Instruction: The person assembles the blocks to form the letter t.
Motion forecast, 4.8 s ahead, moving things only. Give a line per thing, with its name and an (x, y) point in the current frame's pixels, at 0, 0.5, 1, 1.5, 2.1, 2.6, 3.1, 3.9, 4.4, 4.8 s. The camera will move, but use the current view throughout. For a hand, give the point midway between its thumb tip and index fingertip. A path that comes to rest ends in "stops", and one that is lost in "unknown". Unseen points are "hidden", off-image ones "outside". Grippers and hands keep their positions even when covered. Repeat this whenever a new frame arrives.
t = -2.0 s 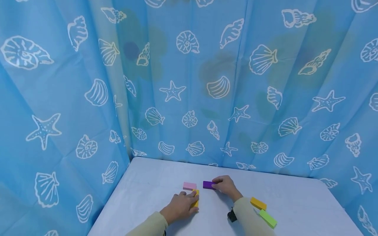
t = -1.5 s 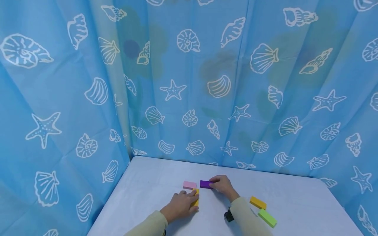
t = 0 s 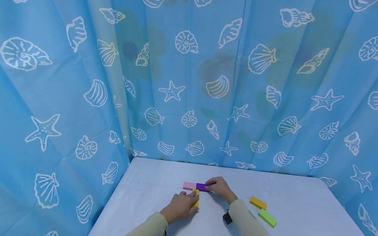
right hand: (208, 183) (207, 183) (207, 183) (207, 183) (212, 180) (226, 176) (242, 177) (258, 184) (257, 190) (256, 194)

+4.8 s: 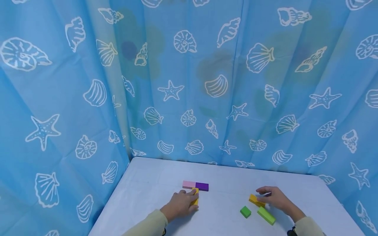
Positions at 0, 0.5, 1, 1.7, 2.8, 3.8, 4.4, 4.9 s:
yellow rectangular block: (257, 201) (256, 201) (255, 197) (252, 194) (245, 190) (232, 183) (228, 181) (221, 178)
right hand: (256, 193) (255, 196) (254, 191) (253, 191) (243, 186) (233, 179) (230, 178) (223, 174)

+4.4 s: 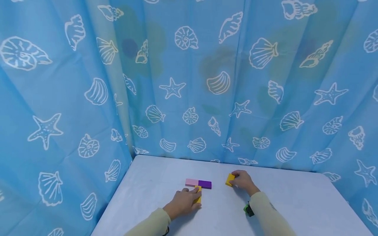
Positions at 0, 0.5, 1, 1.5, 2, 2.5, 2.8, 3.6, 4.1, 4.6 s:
yellow rectangular block: (230, 180) (223, 176) (218, 175) (213, 174) (208, 174) (204, 174) (204, 174) (200, 174) stops
right hand: (233, 176) (226, 172) (221, 172) (215, 171) (210, 170) (206, 171) (206, 170) (202, 170) stops

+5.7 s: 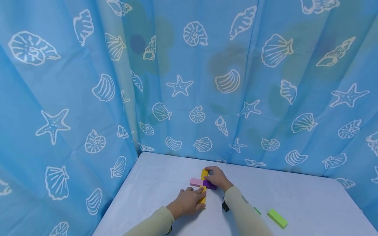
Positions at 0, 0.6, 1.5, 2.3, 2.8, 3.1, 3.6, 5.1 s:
small green cube: (258, 211) (258, 211) (258, 211) (258, 211) (258, 211) (258, 211) (256, 214) (247, 215)
right hand: (207, 171) (207, 170) (218, 176) (237, 186) (249, 195) (253, 200) (256, 208) (246, 211)

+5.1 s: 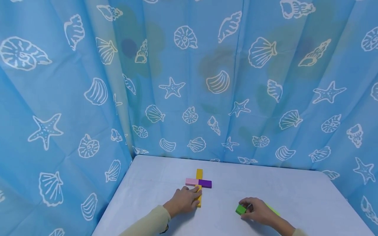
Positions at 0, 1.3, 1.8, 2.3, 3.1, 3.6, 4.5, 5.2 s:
small green cube: (241, 210) (220, 210) (217, 211) (211, 211) (202, 214) (201, 214) stops
right hand: (240, 207) (221, 205) (217, 207) (211, 207) (203, 210) (203, 208) (202, 207) (203, 203)

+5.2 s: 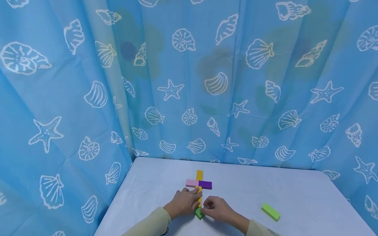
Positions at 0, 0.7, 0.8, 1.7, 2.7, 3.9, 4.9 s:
lime green rectangular block: (270, 212) (270, 212) (270, 212) (270, 212) (270, 212) (268, 212) (260, 213)
right hand: (203, 205) (226, 197) (230, 196) (258, 190) (269, 199) (263, 208) (259, 208)

